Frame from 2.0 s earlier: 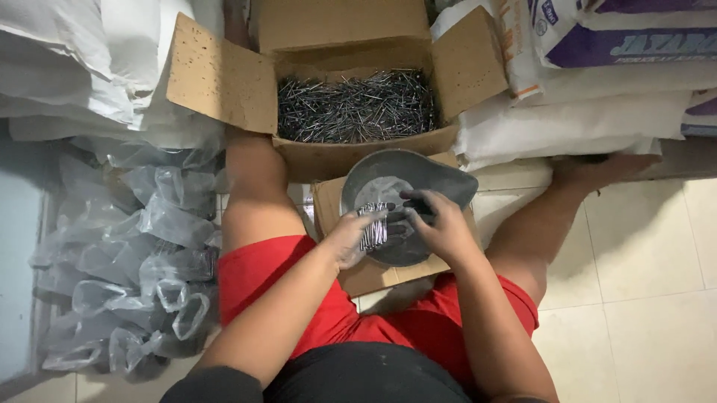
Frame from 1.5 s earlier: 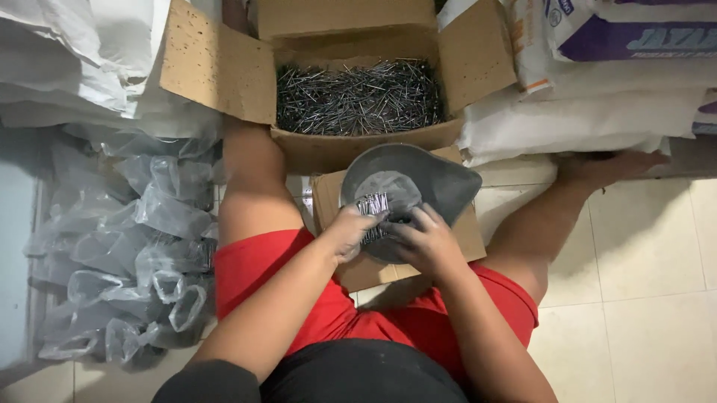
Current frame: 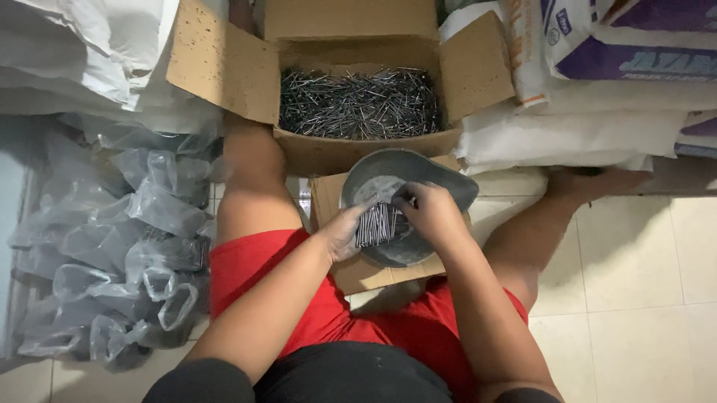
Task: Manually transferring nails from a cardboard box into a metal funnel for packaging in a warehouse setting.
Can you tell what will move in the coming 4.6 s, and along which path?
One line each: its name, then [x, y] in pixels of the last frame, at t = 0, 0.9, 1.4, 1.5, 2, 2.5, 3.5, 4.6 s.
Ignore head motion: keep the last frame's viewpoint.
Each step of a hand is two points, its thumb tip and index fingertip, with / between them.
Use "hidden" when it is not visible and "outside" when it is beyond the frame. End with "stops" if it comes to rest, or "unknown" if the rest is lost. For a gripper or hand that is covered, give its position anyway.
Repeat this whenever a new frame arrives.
left hand: [376, 201]/[382, 203] [375, 188]/[382, 200] [363, 178]/[388, 198] [356, 178]/[388, 200] [345, 160]/[384, 181] [344, 173]/[393, 193] [343, 171]/[390, 194] [345, 175]/[390, 181]
right hand: [401, 201]/[403, 198] [396, 243]/[395, 242] [406, 205]/[412, 199] [403, 204]/[402, 198] [373, 249]/[374, 240] [362, 243]/[366, 243] [373, 218]/[374, 206] [371, 247]/[368, 242]

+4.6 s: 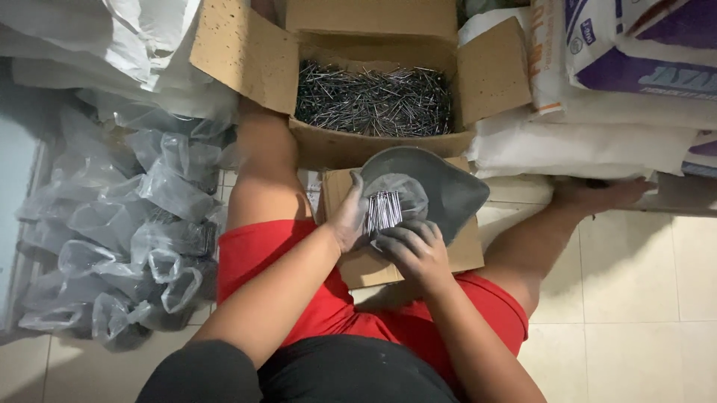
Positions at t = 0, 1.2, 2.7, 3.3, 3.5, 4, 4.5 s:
left hand: [357, 170]/[400, 181] [356, 167]/[408, 197] [347, 165]/[400, 181] [347, 160]/[403, 187] [348, 163]/[402, 188] [352, 166]/[400, 189] [354, 164]/[401, 187]
right hand: [379, 244]/[376, 238] [394, 213]/[399, 208] [377, 240]/[374, 233] [376, 243]/[382, 239] [376, 245]/[382, 239] [413, 202]/[412, 199] [393, 200]/[397, 182]

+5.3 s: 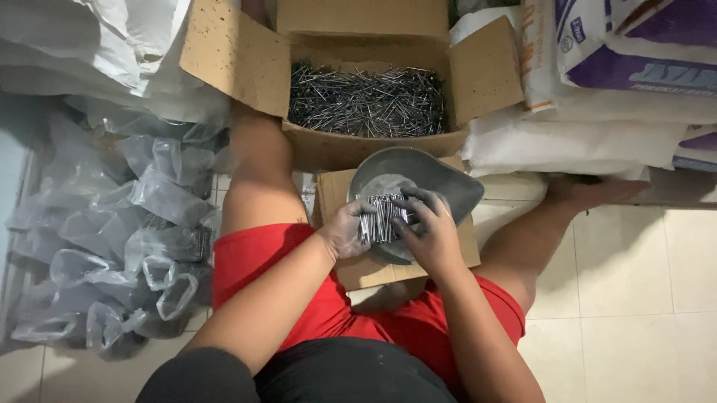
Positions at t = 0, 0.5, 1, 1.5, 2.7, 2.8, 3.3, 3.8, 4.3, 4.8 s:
left hand: [375, 209]/[382, 208] [377, 202]/[387, 204] [358, 174]/[392, 185] [357, 172]/[396, 192] [355, 169]/[393, 178] [355, 170]/[391, 182] [356, 175]/[391, 186] [347, 175]/[389, 183] [346, 169]/[392, 179] [344, 170]/[389, 180]
right hand: [393, 220]/[395, 203] [394, 222]/[397, 205] [388, 240]/[392, 233] [389, 240]/[394, 232] [384, 245]/[394, 244] [383, 249]/[395, 244] [406, 215]/[412, 213] [371, 209]/[375, 193] [384, 246]/[392, 244] [381, 251]/[388, 245]

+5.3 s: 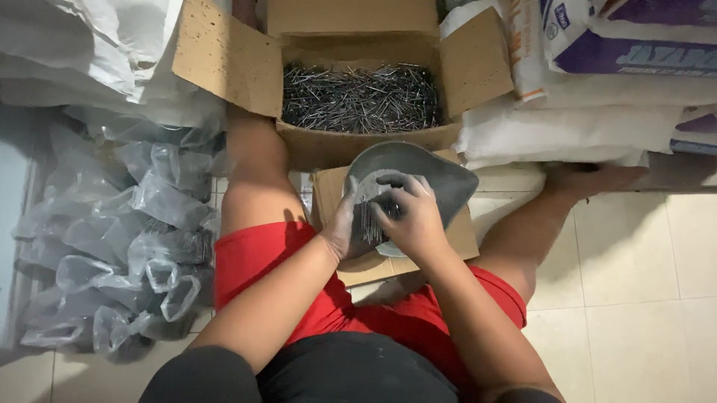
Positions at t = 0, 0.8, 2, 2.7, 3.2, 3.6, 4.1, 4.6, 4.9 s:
left hand: [354, 176]/[385, 175] [340, 167]/[390, 184] [336, 159]/[390, 178] [338, 164]/[390, 176] [340, 167]/[388, 176] stops
right hand: [373, 206]/[378, 202] [388, 252]/[386, 243] [410, 226]/[417, 217] [398, 234]/[392, 237] [394, 238]/[393, 237] [400, 202]/[407, 199] [387, 226]/[390, 218] [394, 229]/[395, 235] [400, 230]/[398, 227]

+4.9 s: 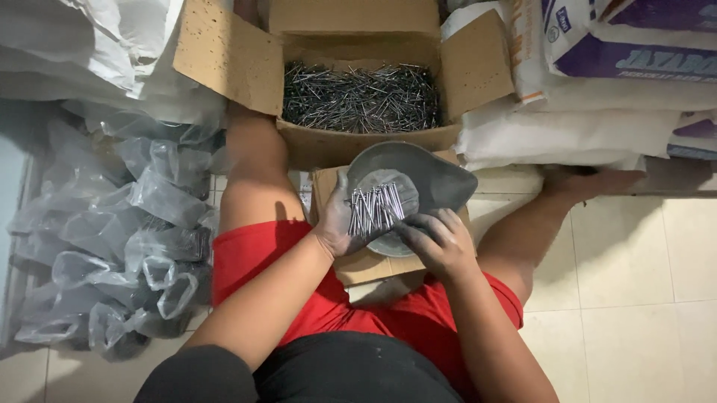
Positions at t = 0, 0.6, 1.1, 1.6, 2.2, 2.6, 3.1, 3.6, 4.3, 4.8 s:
bundle of steel nails: [375, 210] [377, 213] [379, 216] [377, 219] [374, 214] [374, 211] [378, 214] [373, 214] [375, 232] [377, 234]
left hand: [338, 171]/[383, 179] [339, 172]/[385, 182] [349, 172]/[392, 188] [341, 169]/[388, 182] [337, 163]/[392, 184] [340, 168]/[389, 187] [352, 173]/[389, 190] [360, 179]/[387, 191] [382, 180]/[394, 214] [376, 183]/[393, 223]
right hand: [399, 230]/[397, 227] [407, 227]/[410, 222] [396, 205]/[395, 196] [378, 200]/[381, 185] [397, 231]/[401, 233] [392, 241]/[400, 238] [405, 202]/[412, 194] [411, 192]/[420, 179] [360, 272]/[375, 199] [368, 263]/[377, 212]

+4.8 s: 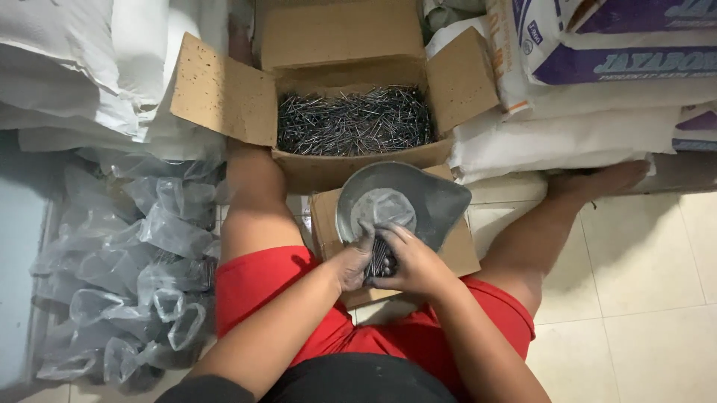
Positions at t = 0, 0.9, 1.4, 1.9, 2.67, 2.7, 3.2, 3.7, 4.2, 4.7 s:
bundle of steel nails: [379, 257] [378, 210] [376, 211] [368, 193] [373, 201] [374, 202] [377, 201] [372, 199] [378, 203] [378, 197]
small clear plastic bag: [384, 208] [391, 201] [394, 201] [401, 193] [400, 207] [400, 208] [398, 212] [396, 208] stops
left hand: [372, 209]/[394, 246] [393, 215]/[375, 207] [373, 210]/[377, 210] [378, 195]/[366, 194] [384, 216]/[373, 211] [383, 218]/[372, 213] [384, 215]/[367, 211] [370, 196]/[364, 197] [375, 206]/[371, 207] [384, 205]/[367, 198]
right hand: [373, 287]/[378, 235] [394, 235]/[395, 223] [392, 244]/[396, 233] [402, 223]/[405, 213] [406, 216]/[426, 207] [410, 218]/[427, 207] [402, 213]/[420, 193] [420, 214]/[433, 193] [402, 217]/[399, 208] [410, 219]/[409, 207]

